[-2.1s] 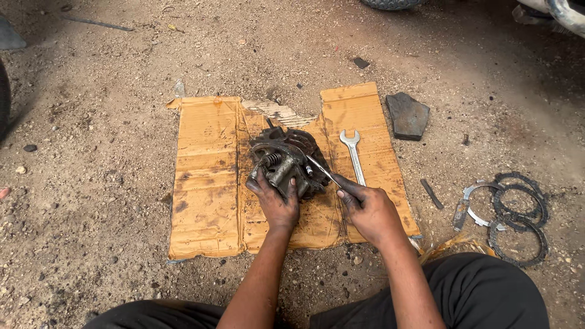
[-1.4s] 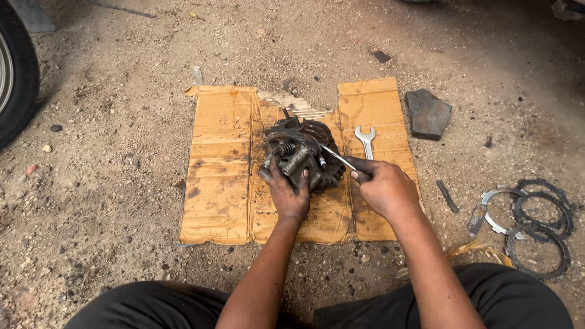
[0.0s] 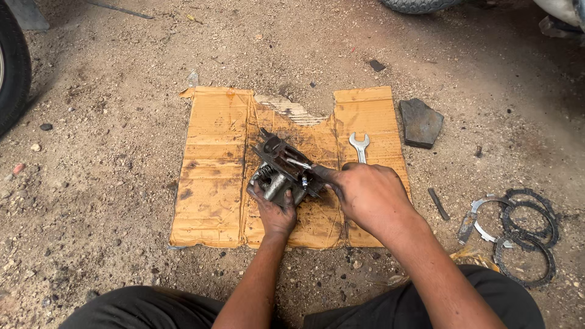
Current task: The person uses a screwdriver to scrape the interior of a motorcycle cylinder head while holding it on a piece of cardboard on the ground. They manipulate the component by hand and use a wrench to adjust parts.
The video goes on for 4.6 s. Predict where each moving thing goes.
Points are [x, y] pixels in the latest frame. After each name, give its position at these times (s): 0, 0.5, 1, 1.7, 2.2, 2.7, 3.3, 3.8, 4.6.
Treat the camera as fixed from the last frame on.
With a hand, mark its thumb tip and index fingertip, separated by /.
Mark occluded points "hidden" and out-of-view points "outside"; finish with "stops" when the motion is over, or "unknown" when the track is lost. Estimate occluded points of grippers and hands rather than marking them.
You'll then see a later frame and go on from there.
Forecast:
greasy motorcycle cylinder head: [286, 170] [294, 160] [295, 159] [295, 153] stops
dark-handled screwdriver: [320, 173] [335, 172] [333, 165] [332, 161] [343, 161] [336, 162] [337, 164] [332, 162] [336, 164]
left hand: [290, 190]/[253, 180] [303, 178]/[268, 160] [302, 175]/[267, 159] [300, 171]/[266, 155] [301, 169]/[269, 154] [304, 168]/[271, 151] [304, 169]/[271, 154] stops
right hand: [343, 191]/[331, 182] [353, 195]/[343, 180] [355, 190]/[342, 173] [340, 190]/[337, 177] [363, 189]/[353, 175] [350, 189]/[336, 163] [340, 188]/[338, 172] [339, 184]/[338, 183] [341, 182]/[339, 172]

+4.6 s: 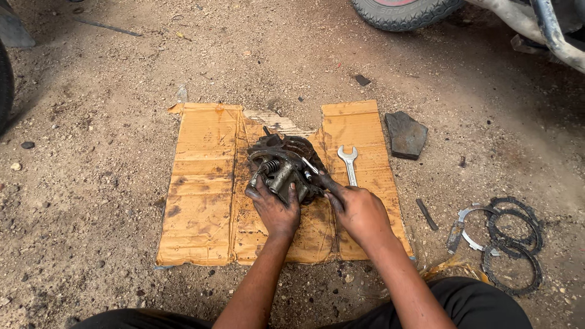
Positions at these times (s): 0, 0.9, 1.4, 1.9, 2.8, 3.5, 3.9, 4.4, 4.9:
dark-handled screwdriver: [324, 180] [311, 171] [323, 175] [309, 175] [318, 183] [319, 177] [314, 175] [313, 170] [325, 176]
right hand: [330, 199]/[328, 188] [310, 188]/[312, 169] [326, 186]/[323, 182] [306, 188]/[306, 167] [333, 207]/[320, 188] [336, 199]/[324, 182] [324, 195]/[313, 174] [311, 188]/[315, 159] [333, 186]/[323, 174]

